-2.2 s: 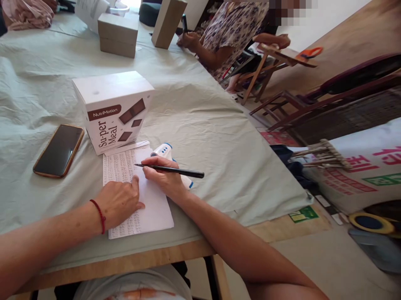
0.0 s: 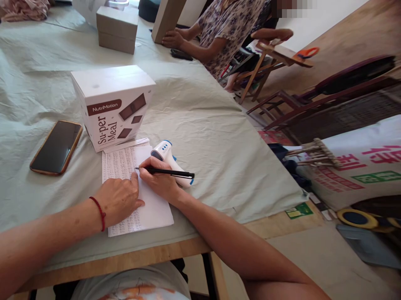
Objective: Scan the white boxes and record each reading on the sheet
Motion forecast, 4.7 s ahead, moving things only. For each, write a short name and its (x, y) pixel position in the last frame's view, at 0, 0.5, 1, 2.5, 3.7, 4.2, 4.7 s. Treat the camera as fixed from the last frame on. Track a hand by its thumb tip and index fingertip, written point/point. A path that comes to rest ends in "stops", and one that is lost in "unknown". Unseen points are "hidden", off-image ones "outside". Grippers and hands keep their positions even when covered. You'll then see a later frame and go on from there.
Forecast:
white Su-per Meal box: (113, 107) (113, 107) (113, 107) (113, 107) (124, 121) stops
black pen: (165, 172) (166, 172) (167, 170) (161, 181) (156, 196) stops
white and blue handheld scanner: (170, 161) (170, 161) (170, 161) (170, 161) (156, 159) (148, 161) (149, 161)
left hand: (142, 200)/(135, 180) (140, 201)/(133, 179) (139, 200)/(132, 178) (138, 199)/(134, 182) (117, 131)/(104, 125) (120, 134)/(104, 126) (120, 134)/(104, 126)
right hand: (142, 169)/(143, 172) (143, 169)/(145, 173) (144, 169)/(144, 171) (152, 163)/(142, 162) (152, 169)/(149, 172) (140, 171)/(145, 176) (141, 170)/(145, 175)

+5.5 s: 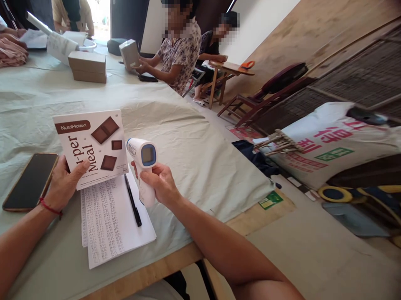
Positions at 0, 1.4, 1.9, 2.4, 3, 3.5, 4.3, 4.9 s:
white Su-per Meal box: (91, 147) (87, 137) (87, 141) stops
black pen: (133, 201) (133, 201) (131, 198) (159, 192) (147, 188) stops
white and blue handheld scanner: (144, 164) (143, 175) stops
left hand: (91, 160)/(82, 156) (82, 159)/(57, 138) (112, 200)/(114, 184) (137, 261)/(148, 225) (143, 268)/(152, 230) stops
right hand: (138, 174)/(135, 173) (129, 190)/(127, 179) (133, 187)/(117, 182) (138, 182)/(127, 178) (125, 190)/(125, 191) stops

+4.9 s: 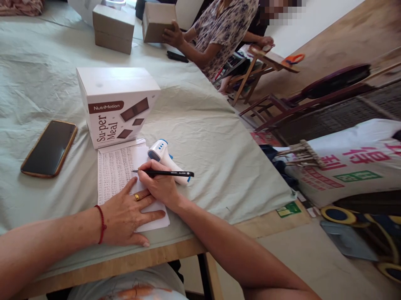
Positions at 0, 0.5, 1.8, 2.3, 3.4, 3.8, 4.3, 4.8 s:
white Su-per Meal box: (118, 107) (118, 107) (118, 107) (118, 107) (118, 107) (118, 107) (118, 107) (111, 97)
black pen: (164, 172) (165, 169) (162, 172) (166, 172) (169, 176) (155, 180) (153, 187) (153, 187)
left hand: (152, 247)/(165, 213) (152, 245)/(165, 213) (151, 244)/(164, 212) (153, 246)/(165, 213) (151, 246)/(164, 214) (154, 260)/(158, 240) (113, 137)/(82, 104) (108, 137)/(83, 109)
right hand: (142, 171)/(142, 174) (142, 170)/(142, 173) (141, 170)/(142, 173) (143, 171)/(144, 174) (146, 167)/(143, 167) (154, 168)/(137, 164) (134, 194)/(129, 181) (135, 190)/(136, 183)

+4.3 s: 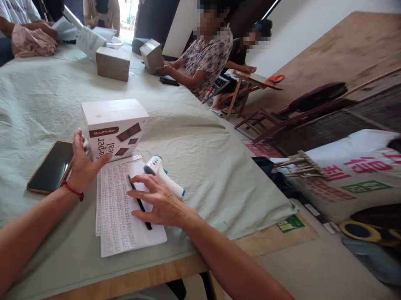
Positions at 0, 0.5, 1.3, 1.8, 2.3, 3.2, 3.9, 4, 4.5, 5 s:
white Su-per Meal box: (115, 130) (110, 123) (120, 132) (125, 137) (126, 138) (125, 136) (123, 136) (123, 136) (116, 131) (109, 127)
white and blue handheld scanner: (164, 175) (164, 175) (169, 158) (145, 175) (145, 175) (173, 168) (186, 163) (184, 162) (161, 168) (162, 172)
right hand: (132, 207)/(127, 194) (133, 203)/(135, 196) (163, 168)/(164, 169) (139, 181)/(144, 186) (139, 182)/(143, 187) (157, 176)/(156, 177) (166, 170)/(169, 174) (166, 168)/(168, 172) (157, 176)/(162, 174) (148, 180)/(152, 174)

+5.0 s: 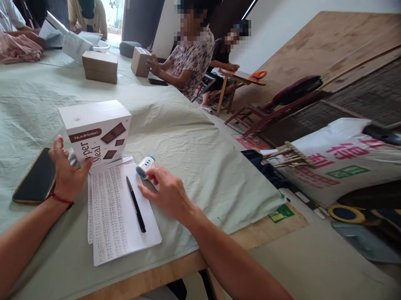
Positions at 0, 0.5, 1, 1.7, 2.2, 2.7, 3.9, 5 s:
black pen: (136, 204) (145, 198) (160, 192) (152, 188) (149, 194) (148, 194) (150, 194) (152, 193)
left hand: (91, 160)/(67, 139) (123, 203)/(123, 195) (140, 249)/(150, 223) (143, 261)/(155, 229) (143, 263)/(156, 229) stops
right hand: (139, 185)/(144, 178) (141, 188)/(129, 179) (141, 186)/(133, 185) (133, 189)/(133, 189) (131, 191)/(133, 195) stops

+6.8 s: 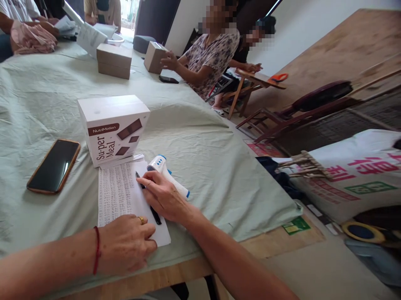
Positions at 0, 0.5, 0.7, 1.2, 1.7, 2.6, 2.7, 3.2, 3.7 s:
white Su-per Meal box: (114, 130) (115, 129) (115, 129) (123, 142) (122, 141) (123, 141) (123, 141) (124, 142) (120, 139)
white and blue handheld scanner: (167, 174) (167, 174) (167, 174) (161, 169) (169, 160) (150, 180) (151, 179) (149, 181) (176, 166)
right hand: (146, 189)/(134, 181) (137, 199)/(134, 183) (137, 199)/(134, 184) (152, 185)/(152, 180) (164, 172)/(165, 169) (142, 187)/(137, 184) (144, 186)/(137, 183) (141, 188)/(137, 185) (163, 171)/(162, 172)

